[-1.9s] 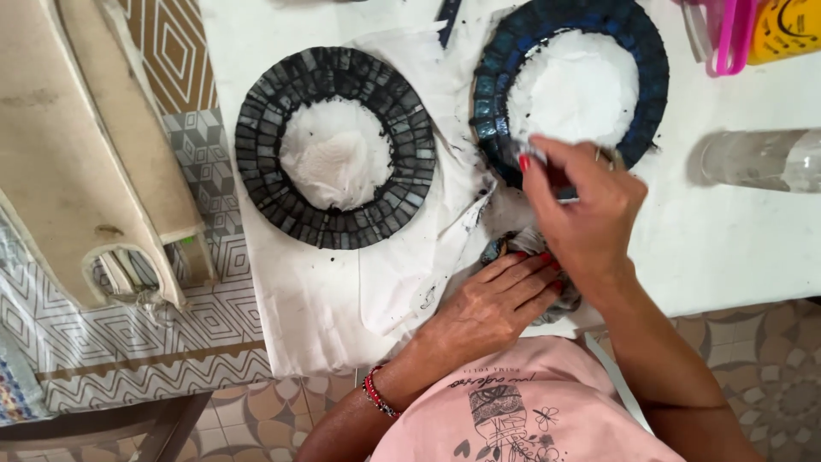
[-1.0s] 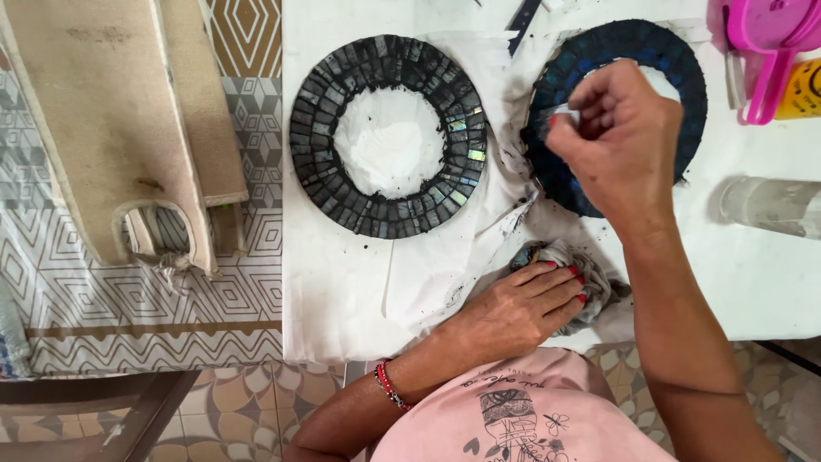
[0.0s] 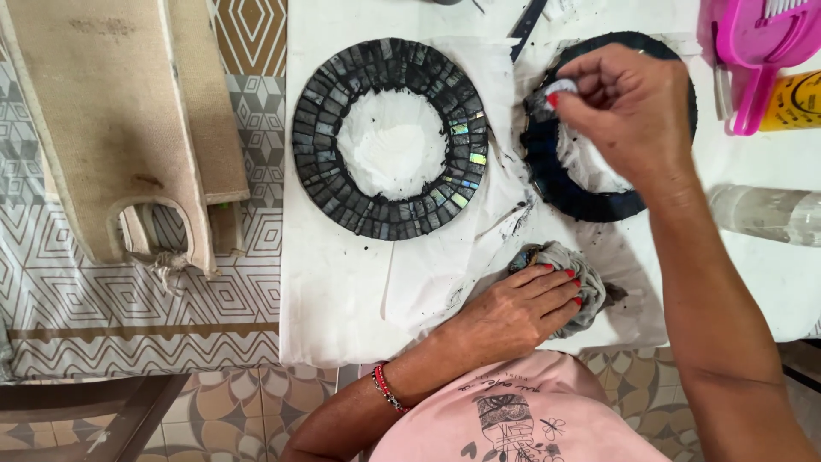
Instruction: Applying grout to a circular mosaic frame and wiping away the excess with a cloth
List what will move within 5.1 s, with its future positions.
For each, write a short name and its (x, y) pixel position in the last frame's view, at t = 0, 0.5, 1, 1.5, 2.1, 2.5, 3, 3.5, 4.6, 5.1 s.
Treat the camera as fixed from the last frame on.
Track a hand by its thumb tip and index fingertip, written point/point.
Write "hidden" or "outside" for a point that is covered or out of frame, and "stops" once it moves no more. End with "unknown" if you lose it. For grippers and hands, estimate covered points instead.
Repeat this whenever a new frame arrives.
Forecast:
small grout-stained white cloth: (549, 98) (530, 117) (541, 121) (577, 67) (561, 84) (557, 84) (560, 72) (582, 54) (610, 41) (631, 41)
right hand: (558, 89)/(557, 79) (536, 108)/(539, 111) (544, 124)/(548, 113) (581, 61)/(589, 46) (561, 76)/(567, 57) (559, 69)/(562, 53) (562, 58)/(567, 36) (588, 37)/(608, 30) (628, 22)/(643, 16) (650, 25)/(666, 21)

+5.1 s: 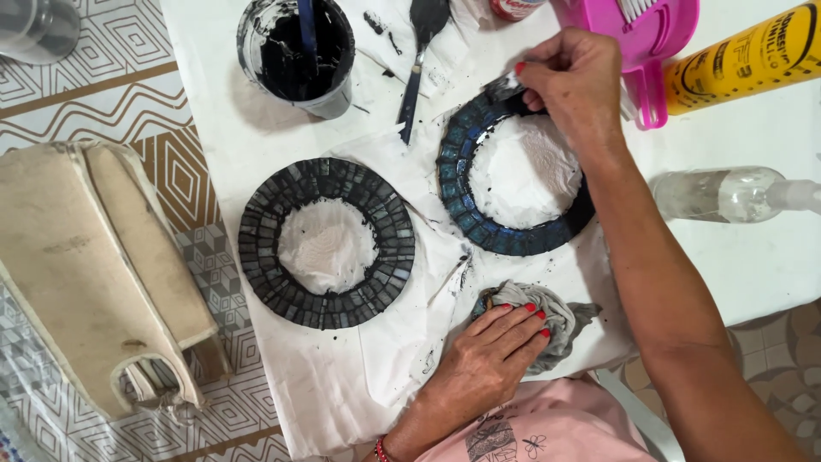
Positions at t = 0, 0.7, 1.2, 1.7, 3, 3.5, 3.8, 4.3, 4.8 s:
right hand: (518, 67)/(526, 62) (522, 85)/(521, 93) (524, 99)/(531, 100) (508, 65)/(500, 72) (589, 65)/(564, 59) (588, 80)/(558, 75) (602, 94)/(576, 83) (620, 119)/(605, 102) (579, 77)/(566, 75)

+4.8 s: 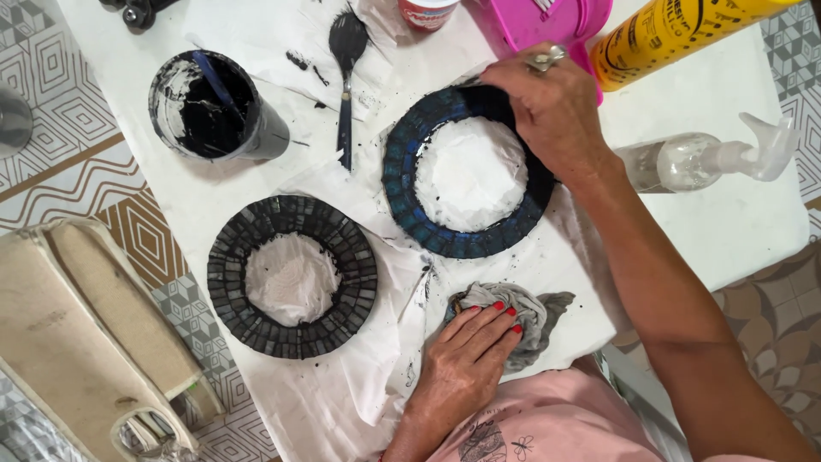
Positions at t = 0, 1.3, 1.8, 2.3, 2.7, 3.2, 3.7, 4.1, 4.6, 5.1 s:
small grout-stained white cloth: hidden (553, 143) (559, 185) (552, 189) (529, 247) (519, 232) (510, 241) (499, 253) (473, 256) (456, 255)
right hand: (500, 74)/(485, 75) (577, 172)/(562, 150) (572, 214)/(573, 193) (574, 198)/(571, 190) (524, 271)/(531, 264) (527, 252)/(515, 254) (519, 261)/(516, 264) (511, 276)/(506, 276) (485, 276)/(480, 279) (470, 275)/(468, 278)

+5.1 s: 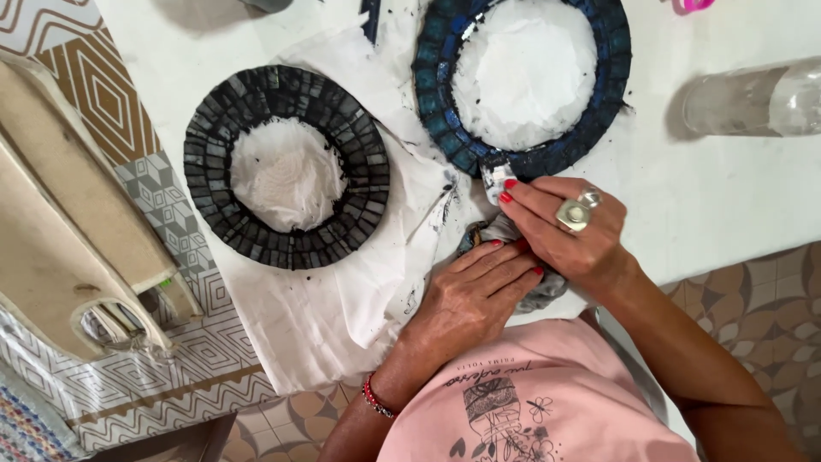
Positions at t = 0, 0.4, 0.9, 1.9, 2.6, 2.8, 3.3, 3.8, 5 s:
small grout-stained white cloth: (496, 177) (495, 184) (497, 188) (545, 172) (585, 156) (579, 181) (560, 190) (554, 192) (477, 179)
right hand: (511, 203)/(505, 206) (511, 208)/(507, 211) (517, 213)/(508, 212) (564, 194)/(557, 202) (599, 173)/(590, 180) (591, 203)/(589, 210) (573, 212)/(567, 216) (572, 222)/(564, 225) (496, 208)/(494, 205)

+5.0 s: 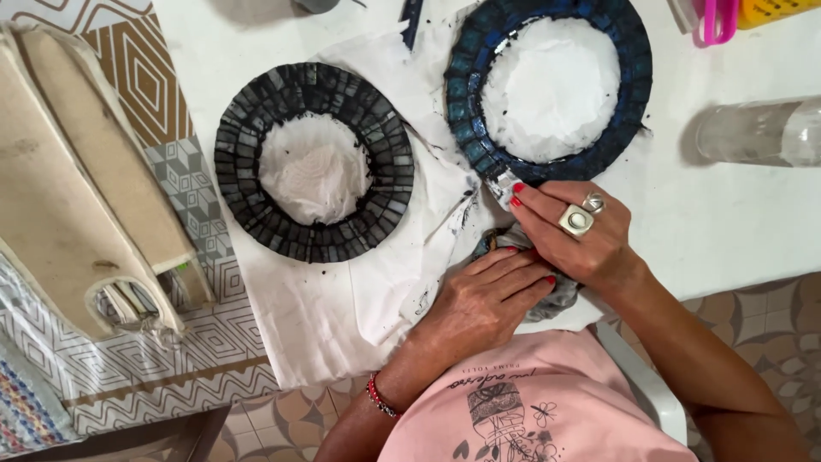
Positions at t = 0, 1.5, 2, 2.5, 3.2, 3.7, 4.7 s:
small grout-stained white cloth: (503, 185) (471, 147) (454, 84) (477, 155) (468, 105) (474, 124) (467, 75)
left hand: (534, 287)/(555, 283) (519, 287)/(550, 283) (522, 288)/(550, 283) (521, 286)/(551, 281) (523, 288)/(552, 281) (523, 287)/(553, 282) (521, 301)/(556, 282)
right hand: (520, 213)/(517, 211) (471, 140)/(456, 136) (455, 74)/(443, 66) (479, 150)/(463, 146) (465, 92)/(463, 78) (468, 111)/(467, 98) (491, 58)/(488, 46)

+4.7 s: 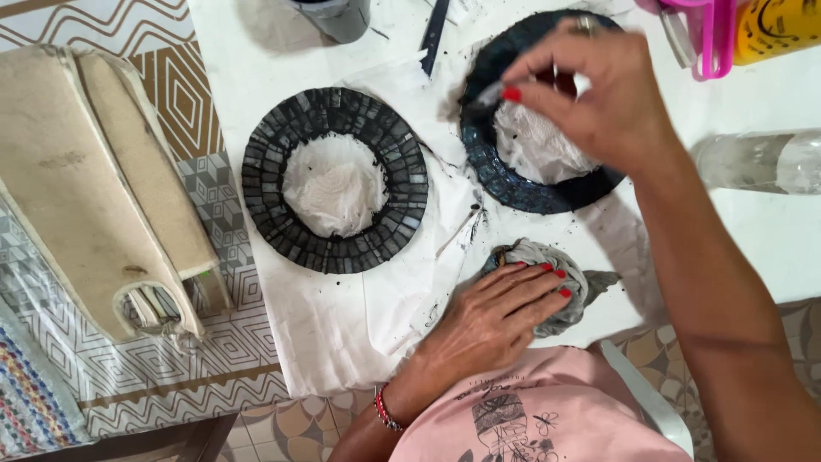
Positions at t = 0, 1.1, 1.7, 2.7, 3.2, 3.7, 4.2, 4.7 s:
small grout-stained white cloth: (484, 100) (515, 173) (528, 192) (570, 216) (595, 226) (622, 225) (591, 227) (604, 218)
left hand: (530, 314)/(565, 296) (495, 239)/(478, 217) (503, 261)/(478, 228) (559, 310)/(564, 289) (558, 309)/(566, 289) stops
right hand: (506, 85)/(504, 74) (544, 194)/(529, 197) (561, 223)/(549, 219) (591, 237)/(585, 239) (611, 251)/(602, 248) (636, 246)/(625, 251) (598, 259)/(592, 257) (607, 245)/(614, 235)

